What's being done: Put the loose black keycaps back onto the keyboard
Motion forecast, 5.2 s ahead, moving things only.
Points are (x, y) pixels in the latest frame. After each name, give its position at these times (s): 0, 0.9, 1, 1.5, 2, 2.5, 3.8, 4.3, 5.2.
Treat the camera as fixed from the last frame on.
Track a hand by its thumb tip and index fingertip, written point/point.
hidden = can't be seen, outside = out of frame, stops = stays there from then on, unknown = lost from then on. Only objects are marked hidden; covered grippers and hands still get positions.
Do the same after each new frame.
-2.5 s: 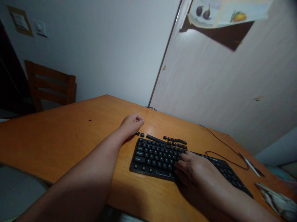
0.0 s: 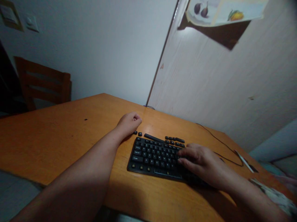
small black keycap: (178, 157) (177, 166) (177, 167) hidden hidden hidden hidden hidden hidden
small black keycap: (167, 138) (167, 138) (167, 138) (167, 138) (167, 138) (167, 136) (186, 168) (185, 170) hidden
left hand: (141, 121)/(140, 122) (141, 122)/(140, 123) (140, 122)/(140, 123) (140, 122)/(140, 123) (139, 111)/(138, 111) (135, 102)/(134, 102) (146, 109)/(144, 110) (145, 110)/(145, 111) (144, 109)/(143, 110)
right hand: (181, 160)/(178, 160) (181, 170)/(184, 179) (181, 170)/(183, 180) (186, 177)/(179, 175) (181, 144)/(177, 143) (165, 139)/(167, 138) (187, 171)/(190, 173) (185, 170)/(188, 177) (171, 139)/(170, 138)

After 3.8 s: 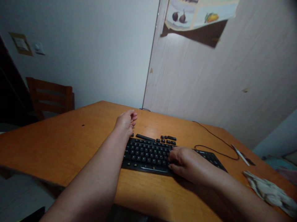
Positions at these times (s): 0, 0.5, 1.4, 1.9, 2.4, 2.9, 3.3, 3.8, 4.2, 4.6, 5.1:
small black keycap: (162, 137) (162, 137) (162, 135) (165, 138) (174, 163) (173, 164) hidden hidden hidden hidden hidden
small black keycap: (166, 137) (166, 137) (166, 137) (166, 137) (166, 137) (166, 137) (166, 137) (166, 137) (166, 137) (165, 137) (178, 157)
right hand: (174, 166)/(175, 168) (172, 165)/(174, 171) (164, 138)/(163, 137) (168, 139)/(166, 139) (177, 166)/(179, 169) (180, 169)/(181, 176) (179, 167)/(181, 175) (180, 154)/(179, 158) (169, 139)/(168, 139) (168, 139)/(166, 139) (180, 158)/(180, 158)

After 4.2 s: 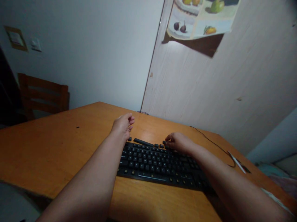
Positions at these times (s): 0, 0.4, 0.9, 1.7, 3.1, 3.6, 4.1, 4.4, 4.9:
small black keycap: (164, 142) (163, 142) (177, 164) (178, 172) hidden hidden hidden hidden hidden
right hand: (167, 144)/(166, 144) (166, 144)/(164, 144) (179, 165)/(179, 165) (181, 175)/(182, 179) (188, 185)/(177, 173) (183, 184)/(173, 178) (175, 183)/(164, 175) (200, 171)/(192, 169) (202, 184)/(191, 179)

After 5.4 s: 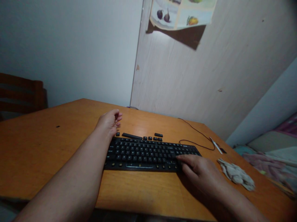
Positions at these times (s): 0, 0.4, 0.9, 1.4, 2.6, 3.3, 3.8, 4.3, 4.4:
long black shift keycap: (159, 135) (159, 135) (157, 135) (173, 150) (174, 160) (173, 161) (173, 162) (171, 161) (171, 161)
left hand: (119, 112)/(119, 113) (120, 112)/(119, 113) (120, 112)/(120, 113) (121, 112)/(121, 113) (121, 112)/(121, 113) (121, 112)/(120, 113) (119, 112)/(118, 112) (116, 108)/(115, 108) (115, 108)/(114, 108)
right hand: (184, 164)/(176, 160) (169, 138)/(166, 138) (160, 137)/(159, 136) (176, 155)/(175, 156) (177, 163)/(178, 168) (175, 174)/(170, 161) (182, 172)/(173, 164) (179, 170)/(169, 160) (181, 166)/(171, 156)

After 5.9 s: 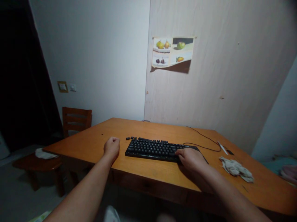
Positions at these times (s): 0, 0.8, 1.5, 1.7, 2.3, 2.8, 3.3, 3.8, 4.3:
medium-wide black keycap: (128, 139) (128, 139) (127, 140) (128, 140) (128, 140) (128, 139) (128, 152) stops
right hand: (181, 155)/(176, 156) (148, 136)/(147, 138) (128, 140)/(130, 138) (129, 141)/(129, 139) (128, 142)/(129, 140) (130, 141)/(130, 140) (133, 155)/(132, 154) (131, 154)/(131, 156) (132, 155)/(130, 158)

